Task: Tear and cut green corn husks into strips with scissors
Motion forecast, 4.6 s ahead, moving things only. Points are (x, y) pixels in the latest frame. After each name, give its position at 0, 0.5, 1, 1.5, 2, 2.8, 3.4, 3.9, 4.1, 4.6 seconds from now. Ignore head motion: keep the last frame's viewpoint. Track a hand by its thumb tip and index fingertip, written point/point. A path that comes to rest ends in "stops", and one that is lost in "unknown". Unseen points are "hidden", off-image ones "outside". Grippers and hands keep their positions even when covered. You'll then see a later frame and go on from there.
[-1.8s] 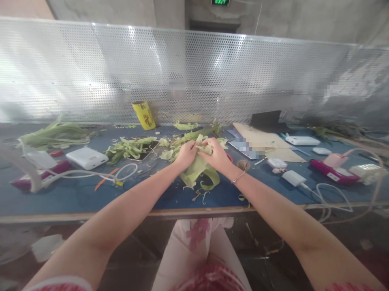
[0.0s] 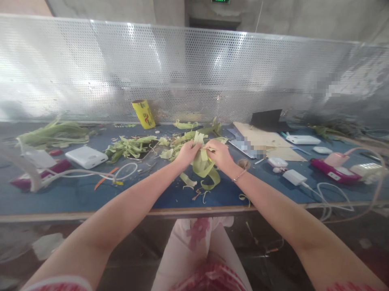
left hand: (202, 143)/(198, 150) (205, 146)/(204, 144) (201, 145)/(201, 147) (201, 142)/(201, 145) (201, 141)/(199, 145) (204, 143)/(200, 148) (204, 146)/(200, 150) (205, 147)/(202, 151) (204, 146)/(201, 151) (206, 150)/(205, 147)
right hand: (206, 150)/(204, 152) (204, 146)/(205, 148) (203, 148)/(206, 152) (201, 150)/(203, 147) (204, 145)/(207, 146) (205, 146)/(211, 140) (204, 149)/(204, 146) (205, 150)/(203, 150) (206, 150)/(204, 148) (205, 147)/(204, 147)

